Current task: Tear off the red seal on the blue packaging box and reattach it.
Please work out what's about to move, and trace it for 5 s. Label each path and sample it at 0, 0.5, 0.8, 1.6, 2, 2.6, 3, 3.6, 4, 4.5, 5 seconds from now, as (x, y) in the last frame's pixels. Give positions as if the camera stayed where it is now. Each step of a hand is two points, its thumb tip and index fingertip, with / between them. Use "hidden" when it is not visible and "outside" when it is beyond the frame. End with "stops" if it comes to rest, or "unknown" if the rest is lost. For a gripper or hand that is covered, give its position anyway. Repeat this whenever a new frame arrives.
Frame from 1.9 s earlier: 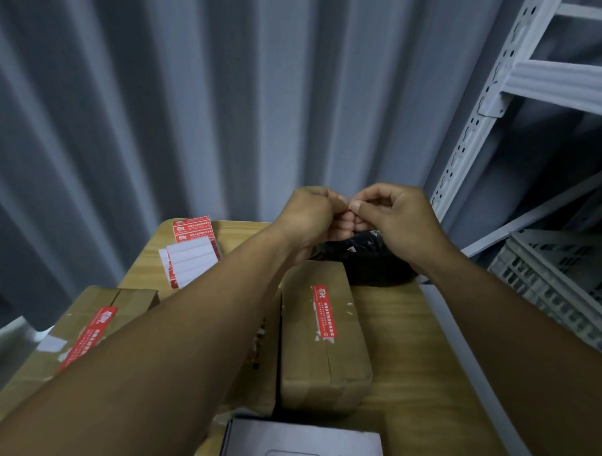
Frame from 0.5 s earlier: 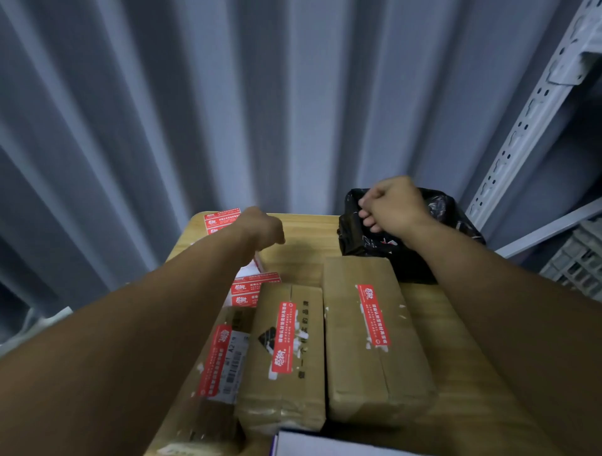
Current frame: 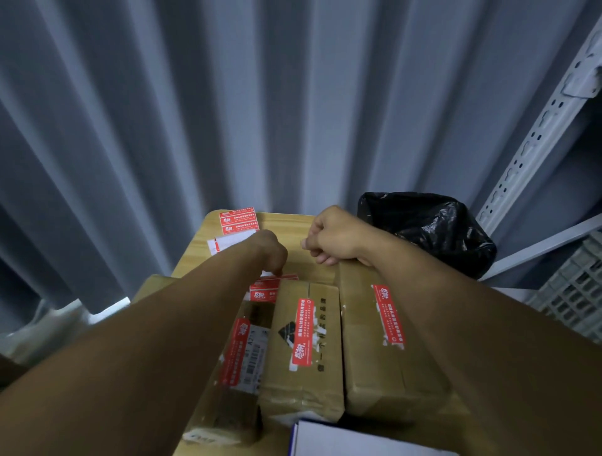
sheet of red seal stickers: (270, 287) (291, 251) (291, 245) (270, 258) (266, 262) (272, 255) (279, 252) (308, 275) (308, 275) hidden hidden
red seal sticker strip: hidden (299, 235) (297, 230) (280, 235) (275, 239) (280, 240) (309, 233) (364, 248) (375, 286) (375, 320) (389, 371)
left hand: (280, 267)/(273, 260) (281, 236)/(267, 201) (278, 221)/(262, 207) (261, 225)/(267, 231) (256, 228)/(264, 231) (254, 228)/(260, 232) (251, 227)/(254, 233) (271, 235)/(274, 237) (358, 250)/(355, 240) (351, 285)/(349, 267) (334, 345)/(349, 355)
right hand: (303, 243)/(311, 247) (317, 235)/(317, 227) (319, 227)/(318, 214) (273, 231)/(264, 214) (269, 235)/(262, 223) (289, 234)/(282, 234) (325, 237)/(317, 235) (365, 233)/(366, 232) (359, 248)/(357, 247) (368, 290)/(367, 249) (422, 380)/(424, 374)

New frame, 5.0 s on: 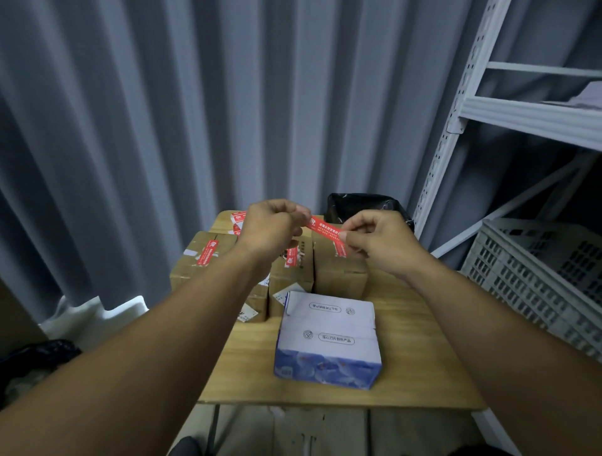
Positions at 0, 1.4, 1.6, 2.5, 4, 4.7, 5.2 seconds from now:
red seal sticker strip: (326, 229) (331, 315) (330, 316) (327, 321) (316, 321) stops
left hand: (304, 216)/(309, 218) (311, 307)/(309, 310) (310, 307)/(308, 311) (308, 309)/(309, 317) (309, 313)/(307, 320) stops
right hand: (341, 237)/(342, 236) (343, 315)/(349, 315) (341, 316)/(348, 317) (339, 321)/(345, 321) (309, 312)/(353, 295) (345, 304)/(364, 292) (329, 307)/(352, 294)

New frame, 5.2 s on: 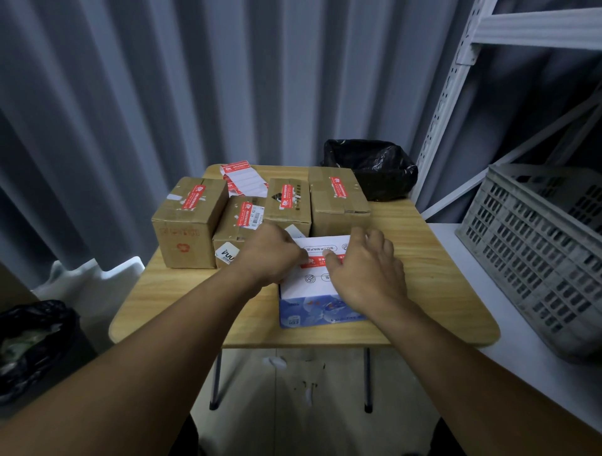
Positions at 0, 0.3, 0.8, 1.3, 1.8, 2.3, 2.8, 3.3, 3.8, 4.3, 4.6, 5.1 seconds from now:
blue and white packaging box: (324, 281) (325, 281) (325, 281) (325, 281) (331, 280) (340, 284) (390, 289) (411, 270) (395, 234) (385, 223) stops
red seal sticker strip: (319, 261) (320, 260) (314, 261) (322, 260) (326, 259) (334, 261) (392, 268) (411, 252) (398, 216) (386, 206) stops
left hand: (303, 253)/(300, 261) (299, 252)/(299, 260) (289, 240)/(292, 246) (290, 243)/(292, 249) (295, 242)/(293, 247) (313, 264)/(301, 264) (368, 278)/(350, 288) (395, 264)/(376, 282) (351, 253)/(358, 261) (332, 244)/(339, 251) (328, 241)/(335, 249) (313, 231)/(319, 238)
right hand: (328, 246)/(352, 233) (307, 248)/(344, 234) (314, 241)/(348, 231) (298, 253)/(346, 232) (365, 242)/(366, 242) (360, 257)/(372, 270) (405, 257)/(427, 244) (403, 294)/(406, 243) (397, 259)/(398, 218) (384, 247)/(389, 215) (382, 244)/(390, 215) (385, 239)/(384, 221)

